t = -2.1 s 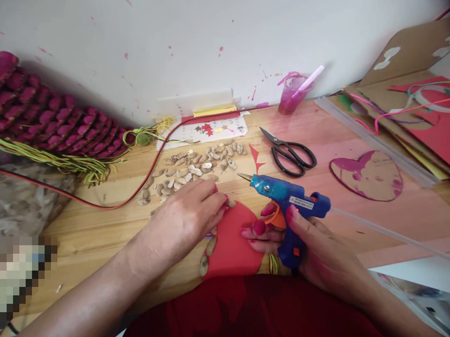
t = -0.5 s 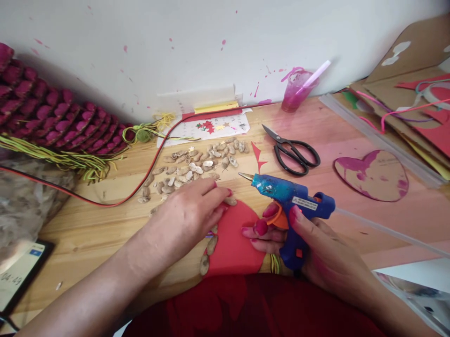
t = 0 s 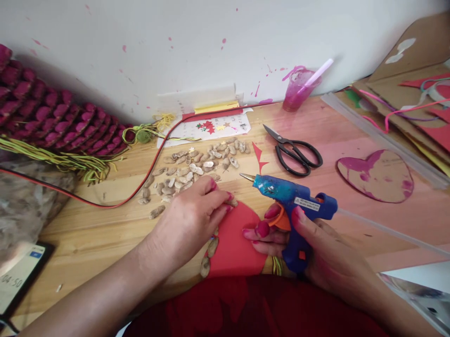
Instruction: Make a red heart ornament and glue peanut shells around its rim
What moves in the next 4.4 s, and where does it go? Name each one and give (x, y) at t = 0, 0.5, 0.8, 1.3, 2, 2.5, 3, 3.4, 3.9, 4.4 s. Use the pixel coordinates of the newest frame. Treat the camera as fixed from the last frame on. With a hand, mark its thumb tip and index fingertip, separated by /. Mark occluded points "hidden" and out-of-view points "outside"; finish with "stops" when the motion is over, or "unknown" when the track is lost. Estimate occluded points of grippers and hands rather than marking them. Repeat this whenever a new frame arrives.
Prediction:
peanut shell: (233, 202) (233, 202) (233, 202) (232, 203) hidden hidden hidden hidden (224, 205) (224, 205)
left hand: (225, 203)/(231, 202) (226, 202)/(229, 204) (226, 201)/(224, 212) (222, 199)/(228, 200) (220, 221)/(233, 209) (227, 224)/(231, 212) (227, 226)/(229, 216) (228, 223)/(228, 217) (176, 167)/(179, 167) (195, 197)/(201, 202)

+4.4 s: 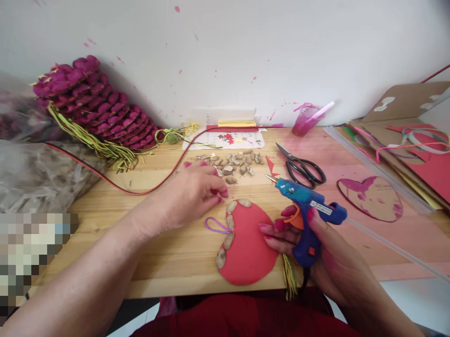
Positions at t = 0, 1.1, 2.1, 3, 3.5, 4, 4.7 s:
left hand: (219, 192)/(222, 198) (197, 164)/(203, 165) (241, 214)/(239, 213) (182, 157)/(191, 160) (197, 161)/(200, 166) (209, 172)/(209, 177) (224, 172)/(222, 178)

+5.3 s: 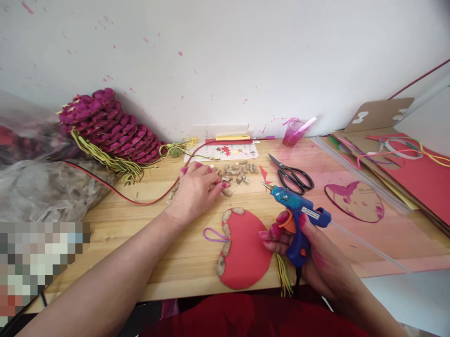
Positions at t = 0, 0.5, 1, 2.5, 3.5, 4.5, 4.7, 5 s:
left hand: (222, 183)/(217, 188) (226, 191)/(227, 193) (223, 186)/(226, 189) (224, 191)/(225, 198) (230, 189)/(225, 186) (210, 174)/(214, 175) (209, 173)/(209, 179) (208, 176)/(214, 179)
right hand: (297, 212)/(282, 219) (298, 214)/(282, 220) (296, 214)/(281, 219) (298, 214)/(282, 220) (300, 220)/(284, 228) (304, 222)/(284, 226) (303, 220)/(283, 227) (302, 218)/(283, 226)

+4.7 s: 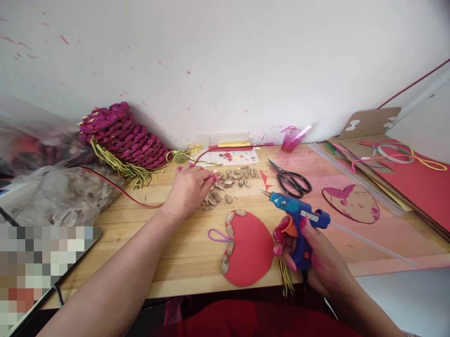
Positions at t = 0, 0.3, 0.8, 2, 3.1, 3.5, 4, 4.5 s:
blue hot glue gun: (299, 210) (298, 208) (297, 209) (297, 209) (296, 211) (302, 210) (310, 220) (299, 259)
red paper heart ornament: (250, 248) (250, 248) (250, 248) (250, 248) (250, 248) (250, 248) (256, 244) (239, 255)
peanut shell: hidden hidden hidden (218, 216) (215, 245) (213, 260) (228, 261) (232, 224)
left hand: (213, 177)/(213, 182) (212, 180)/(217, 183) (218, 182)/(221, 185) (214, 200)/(216, 205) (212, 210)/(211, 213) (210, 264)/(209, 261) (230, 265)/(226, 261) (231, 223)/(228, 222)
right hand: (300, 218)/(283, 226) (299, 217)/(283, 225) (298, 217)/(282, 224) (298, 215)/(283, 224) (298, 216)/(284, 225) (303, 212)/(286, 221) (310, 225)/(294, 221) (308, 268)/(284, 276)

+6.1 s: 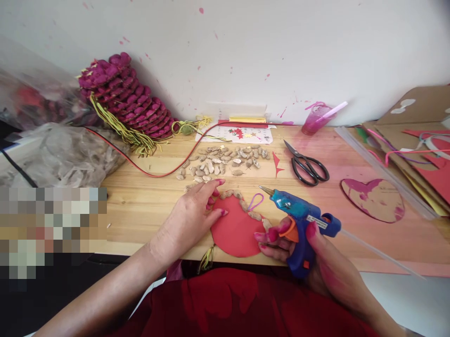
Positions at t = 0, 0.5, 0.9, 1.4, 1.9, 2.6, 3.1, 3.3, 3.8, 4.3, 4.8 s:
blue hot glue gun: (305, 214) (298, 215) (298, 213) (298, 213) (299, 214) (299, 213) (319, 230) (317, 243) (322, 265) (324, 271) (321, 270)
peanut shell: (212, 198) hidden hidden hidden (220, 183) (224, 193) (229, 204) (227, 213) (228, 237) (229, 242) (227, 245)
left hand: (220, 206)/(223, 182) (225, 193)/(228, 189) (226, 190)/(227, 193) (226, 188)/(227, 193) (219, 182)/(223, 186) (225, 189)/(227, 192) (232, 203)/(224, 202) (228, 217)/(220, 217) (230, 241)/(221, 243) (230, 246)/(220, 243) (228, 249)/(220, 246)
right hand: (306, 219)/(282, 226) (301, 223)/(281, 232) (301, 221)/(278, 230) (300, 220)/(275, 229) (301, 221)/(278, 232) (303, 219)/(277, 229) (316, 240)/(285, 249) (319, 261)/(287, 267) (316, 293)/outside (319, 302)/(298, 333) (316, 301)/(290, 317)

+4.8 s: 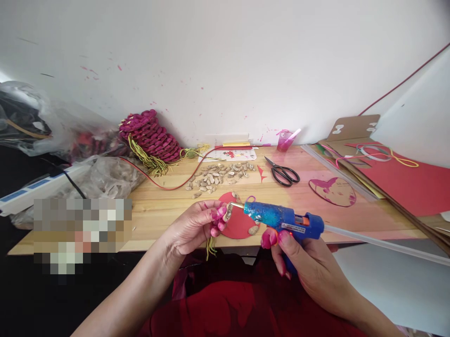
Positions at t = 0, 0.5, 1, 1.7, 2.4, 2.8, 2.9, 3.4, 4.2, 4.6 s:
blue hot glue gun: (282, 218) (282, 219) (281, 218) (280, 217) (277, 231) (275, 230) (276, 230) (277, 229) (276, 226) (283, 201)
peanut shell: (228, 213) (228, 213) (227, 212) (226, 211) (226, 206) (226, 206) (226, 206) (226, 206) (225, 204) (222, 195)
left hand: (229, 210)/(224, 218) (227, 211)/(223, 218) (225, 211)/(223, 218) (227, 210)/(222, 217) (227, 206)/(221, 212) (226, 207)/(221, 211) (226, 207)/(220, 211) (224, 206)/(220, 211) (225, 205)/(219, 211) (226, 195)/(222, 194)
right hand: (278, 231)/(271, 255) (278, 230)/(270, 253) (277, 229)/(270, 252) (278, 228)/(277, 260) (272, 243)/(275, 266) (270, 242)/(276, 266) (271, 243)/(277, 267) (272, 243)/(279, 271) (271, 239)/(277, 269) (282, 204)/(269, 221)

